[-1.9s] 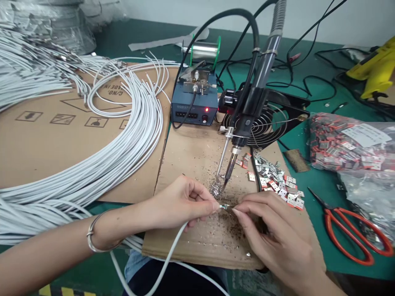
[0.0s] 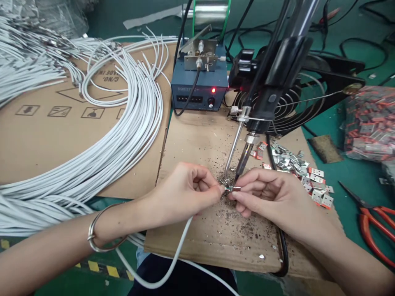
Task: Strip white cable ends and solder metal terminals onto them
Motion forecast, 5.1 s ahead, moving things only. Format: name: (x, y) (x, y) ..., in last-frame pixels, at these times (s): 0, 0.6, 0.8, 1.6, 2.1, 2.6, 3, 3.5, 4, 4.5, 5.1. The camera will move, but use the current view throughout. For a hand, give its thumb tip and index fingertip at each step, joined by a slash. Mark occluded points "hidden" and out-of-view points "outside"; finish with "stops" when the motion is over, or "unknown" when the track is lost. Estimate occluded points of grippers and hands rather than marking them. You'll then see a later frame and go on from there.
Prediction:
right hand: (227, 203)/(235, 192) (233, 189)/(235, 190) (238, 190)/(237, 193) (225, 204)/(235, 192) (236, 188)/(236, 191) (237, 187)/(237, 190) (241, 188)/(239, 189) (241, 189)/(239, 190) (236, 189)/(236, 191) stops

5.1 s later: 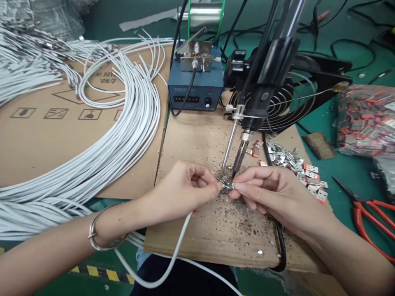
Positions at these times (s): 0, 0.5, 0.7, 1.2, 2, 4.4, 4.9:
left hand: (224, 190)/(219, 196) (225, 190)/(219, 195) (226, 190)/(221, 197) (227, 190)/(221, 198) (225, 193)/(220, 199) (51, 153)/(90, 174) outside

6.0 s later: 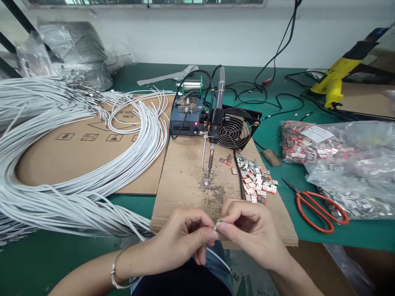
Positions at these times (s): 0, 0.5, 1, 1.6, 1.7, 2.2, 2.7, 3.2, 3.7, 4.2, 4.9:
white cable: (213, 253) (216, 253) (216, 256) (216, 254) (215, 254) (218, 252) (212, 246) (214, 249) (212, 249) (184, 235) (162, 218)
left hand: (222, 233)/(212, 246) (221, 230)/(213, 238) (223, 230)/(212, 250) (219, 231)/(217, 247) (219, 230)/(216, 244) (223, 228)/(214, 237) (216, 225)/(209, 235) (221, 225)/(206, 232) (216, 227)/(206, 235) (208, 209)/(200, 218) (196, 183)/(192, 191)
right hand: (215, 226)/(227, 237) (221, 226)/(215, 232) (220, 228)/(209, 230) (219, 225)/(211, 229) (219, 225)/(212, 225) (218, 215)/(223, 228) (212, 218)/(213, 215) (210, 211)/(217, 225) (210, 217)/(213, 221) (235, 190)/(230, 188) (243, 166)/(245, 170)

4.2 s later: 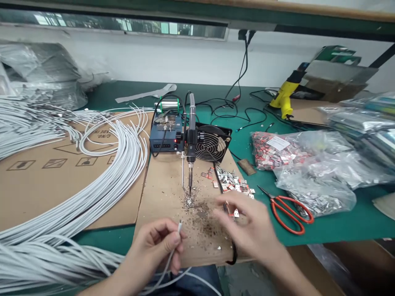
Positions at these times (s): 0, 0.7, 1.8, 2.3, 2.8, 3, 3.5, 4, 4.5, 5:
white cable: (164, 273) (140, 254) (147, 248) (147, 246) (149, 241) (150, 241) (150, 245) (162, 246) (161, 250) (150, 248)
small metal terminal: hidden (221, 178) (189, 196) stops
left hand: (188, 236)/(182, 246) (178, 205)/(174, 214) (187, 201)/(191, 205) (187, 199)/(189, 204) (187, 200)/(189, 203) (187, 201)/(189, 202) (187, 201)/(191, 204) (172, 191)/(176, 190) (194, 207)/(188, 203) (190, 201)/(188, 205)
right hand: (214, 208)/(210, 206) (223, 180)/(225, 183) (189, 196)/(192, 198) (191, 196)/(191, 195) (190, 192)/(191, 194) (191, 194)/(192, 195) (190, 197)/(192, 196) (190, 201)/(194, 198) stops

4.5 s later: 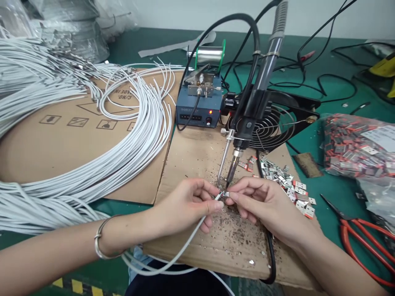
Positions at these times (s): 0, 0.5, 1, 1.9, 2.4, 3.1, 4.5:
white cable: (180, 254) (168, 249) (170, 242) (173, 239) (172, 239) stops
left hand: (229, 211)/(219, 200) (223, 201)/(219, 204) stops

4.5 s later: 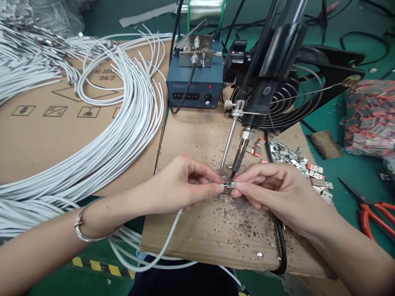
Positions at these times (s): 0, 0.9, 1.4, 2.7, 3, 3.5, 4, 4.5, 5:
right hand: (231, 192)/(232, 190) (233, 185)/(232, 188) (232, 184)/(233, 186) (231, 197)/(234, 189) (231, 189)/(232, 189) (229, 196)/(231, 193) (231, 191)/(232, 192) (229, 195)/(231, 192) (231, 195)/(233, 193)

